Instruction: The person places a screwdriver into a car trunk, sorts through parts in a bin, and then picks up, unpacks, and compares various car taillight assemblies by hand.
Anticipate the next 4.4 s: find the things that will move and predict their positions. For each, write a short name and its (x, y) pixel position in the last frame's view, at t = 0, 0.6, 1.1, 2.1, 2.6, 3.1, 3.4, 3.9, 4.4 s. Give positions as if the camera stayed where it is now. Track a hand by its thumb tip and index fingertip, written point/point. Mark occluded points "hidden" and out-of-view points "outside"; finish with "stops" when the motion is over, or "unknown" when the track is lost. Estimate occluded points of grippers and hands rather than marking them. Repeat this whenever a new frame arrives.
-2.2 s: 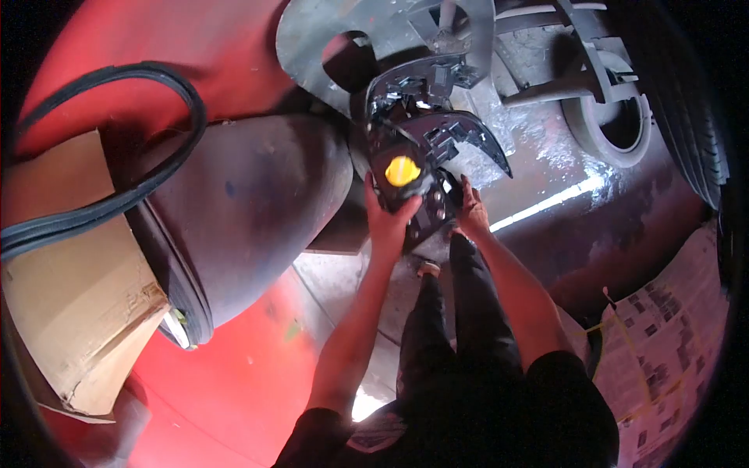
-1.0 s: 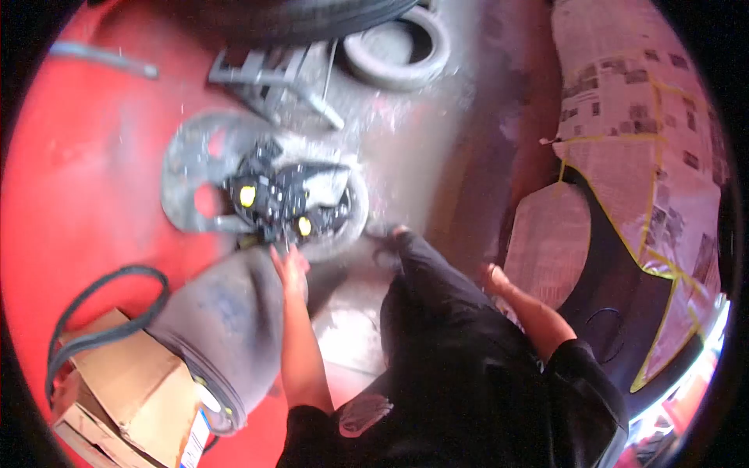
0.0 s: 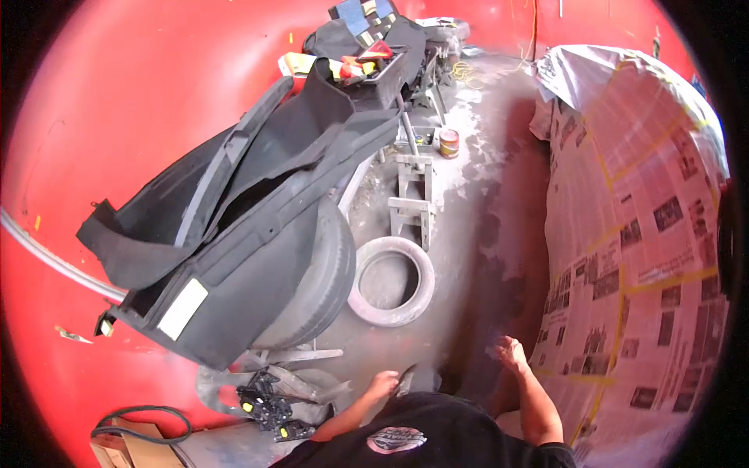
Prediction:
pointed red taillight with two small yellow sockets: (374, 53) (374, 53) (374, 53) (376, 54) (391, 63) (398, 53) (400, 44) (400, 33) (402, 34)
left hand: (395, 381)/(397, 373) (437, 228)/(438, 229) (459, 139)/(458, 141) (406, 47)/(402, 44) (414, 60)/(409, 60) (411, 56)/(406, 56) (408, 52)/(403, 52) (382, 33)/(387, 28) (386, 31)/(383, 33)
right hand: (497, 350)/(498, 342) (534, 250)/(532, 247) (529, 172)/(525, 177) (382, 46)/(369, 43) (397, 47)/(385, 43) (400, 38)/(394, 34) (402, 35)/(396, 27) (405, 30)/(403, 25) (407, 33)/(403, 26)

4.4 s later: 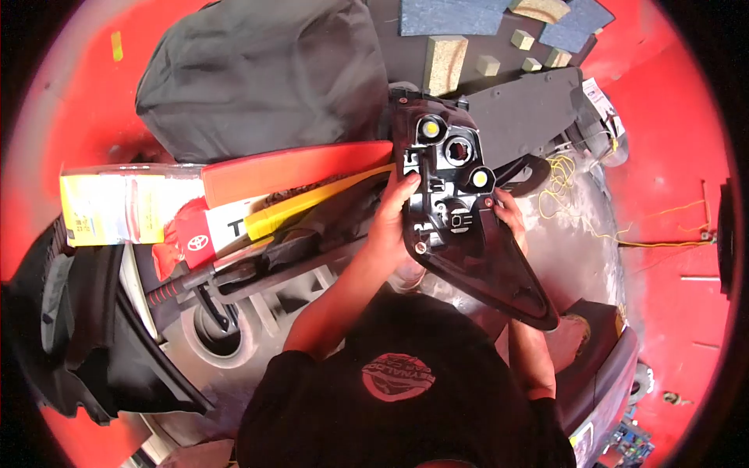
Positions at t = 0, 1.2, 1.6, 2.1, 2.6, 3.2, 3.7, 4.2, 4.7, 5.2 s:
pointed red taillight with two small yellow sockets: (462, 211) (452, 214) (451, 216) (457, 216) (459, 197) (454, 188) (454, 187) (458, 196) (466, 208) (463, 221)
left hand: (417, 178)/(423, 151) (414, 184)/(421, 161) (410, 181)/(427, 168) (420, 180)/(436, 166) (447, 187)/(429, 146) (445, 189)/(427, 147) (448, 189)/(424, 148) (432, 179)/(426, 148) (431, 172)/(439, 154) (434, 186)/(439, 166)
right hand: (471, 234)/(494, 208) (463, 256)/(496, 206) (475, 254)/(498, 215) (498, 257)/(507, 225) (522, 245)/(528, 232) (474, 236)/(485, 219) (474, 232)/(487, 219) (511, 247)/(520, 228) (546, 290)/(546, 270) (550, 288)/(543, 266)

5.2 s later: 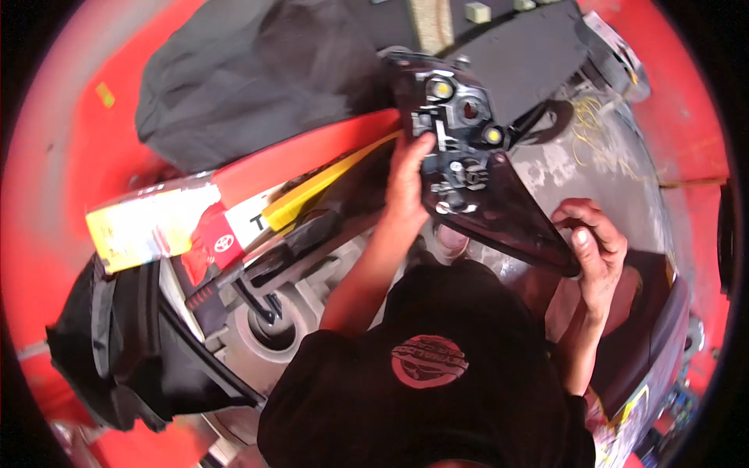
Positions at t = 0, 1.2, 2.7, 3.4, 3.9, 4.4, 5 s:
pointed red taillight with two small yellow sockets: (470, 170) (514, 185) (563, 162) (559, 156) (561, 156) (562, 161) (562, 165)
dark brown manual wallet: hidden (425, 156) (425, 156) (415, 156) (391, 135) (406, 156) (416, 159)
left hand: (430, 138)/(435, 118) (474, 193)/(459, 156) outside (420, 193)/(422, 168) (393, 175)/(391, 152) (417, 181)/(402, 160) (407, 238)/(392, 225)
right hand: (577, 229)/(566, 205) (566, 250)/(544, 192) (602, 215)/(580, 166) (594, 208)/(573, 168) stops

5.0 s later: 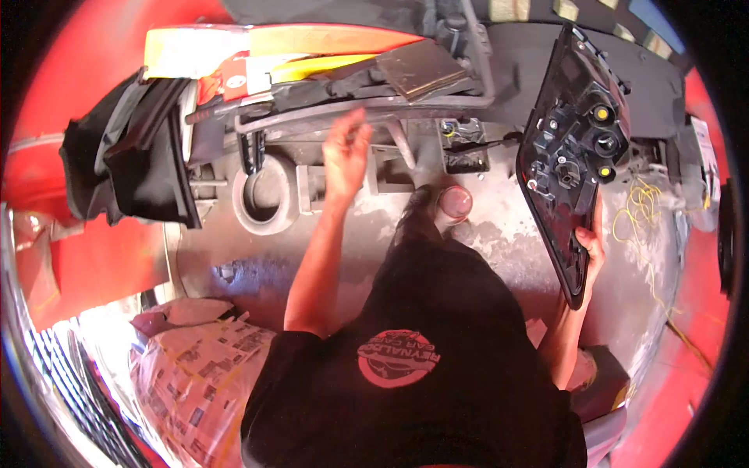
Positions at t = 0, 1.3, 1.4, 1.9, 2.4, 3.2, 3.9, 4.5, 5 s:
pointed red taillight with two small yellow sockets: (573, 158) (249, 267) (242, 267) (210, 281) (169, 285) (139, 265) (125, 255) (123, 238) (128, 229)
left hand: (374, 133)/(369, 117) (300, 293)/(301, 288) (308, 297)/(309, 294) (305, 322)/(309, 319) (217, 324)/(221, 322) (175, 306)/(178, 304) (147, 284)/(149, 283) (139, 262)/(142, 261) (137, 251)/(139, 250)
right hand: (585, 231)/(588, 180) (249, 278)/(245, 261) (241, 274)/(238, 260) (206, 279)/(207, 273) (166, 286)/(167, 282) (138, 265)/(138, 262) (123, 261)/(124, 254) (121, 243)/(124, 236) (126, 234)/(129, 227)

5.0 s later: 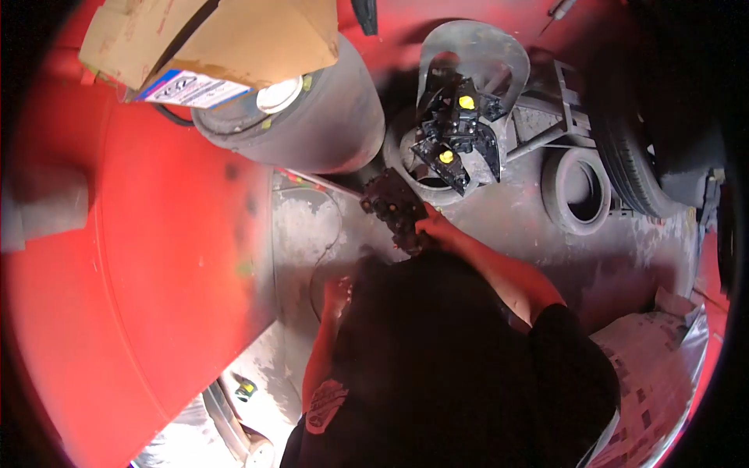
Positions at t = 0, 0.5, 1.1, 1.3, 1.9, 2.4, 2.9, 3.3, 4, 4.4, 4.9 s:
pointed red taillight with two small yellow sockets: (398, 211) (395, 206) (413, 219) (454, 188) (571, 71) (577, 62) (578, 65) hidden hidden hidden hidden
cardboard auto lamp box: (211, 47) (211, 47) (211, 47) (211, 47) (211, 47) (211, 47) (211, 47) (211, 47) outside outside outside
left hand: (349, 280)/(351, 275) (323, 254)/(327, 248) (316, 263)/(320, 261) (314, 255)/(318, 252) (358, 244)/(360, 240) (356, 233)/(356, 231) (367, 221)/(367, 218) (365, 158)/(362, 148) (143, 16)/(124, 1) (128, 46)/(122, 36) (124, 44)/(133, 48)
right hand: (419, 229)/(405, 204) (409, 237)/(407, 203) (415, 255)/(416, 236) (459, 230)/(466, 212) (572, 98)/(593, 86) (572, 76)/(600, 79) (567, 79)/(583, 106) (571, 69)/(586, 68) unknown

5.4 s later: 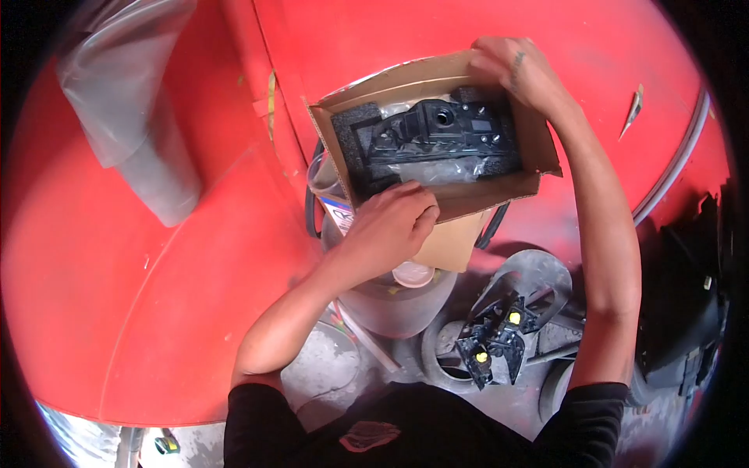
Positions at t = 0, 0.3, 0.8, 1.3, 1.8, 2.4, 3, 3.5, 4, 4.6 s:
cardboard auto lamp box: (433, 143) (433, 143) (434, 144) (431, 143) (425, 145) (416, 149) (410, 151) (411, 176) (447, 234) (447, 234)
left hand: (432, 212)/(426, 211) (431, 213)/(426, 211) (432, 214)/(428, 211) (418, 221)/(414, 205) (401, 228)/(406, 208) (392, 232)/(399, 196) (388, 225)/(392, 185) (408, 207)/(403, 168) (381, 266)/(389, 250) (434, 327)/(436, 341)
right hand: (480, 56)/(481, 49) (477, 56)/(480, 48) (478, 58)/(478, 49) (480, 61)/(483, 55) (479, 63)/(481, 58) (479, 69)/(481, 61) (479, 69)/(482, 62) (478, 109)/(478, 74) (538, 240)/(549, 217) (442, 443)/(443, 439)

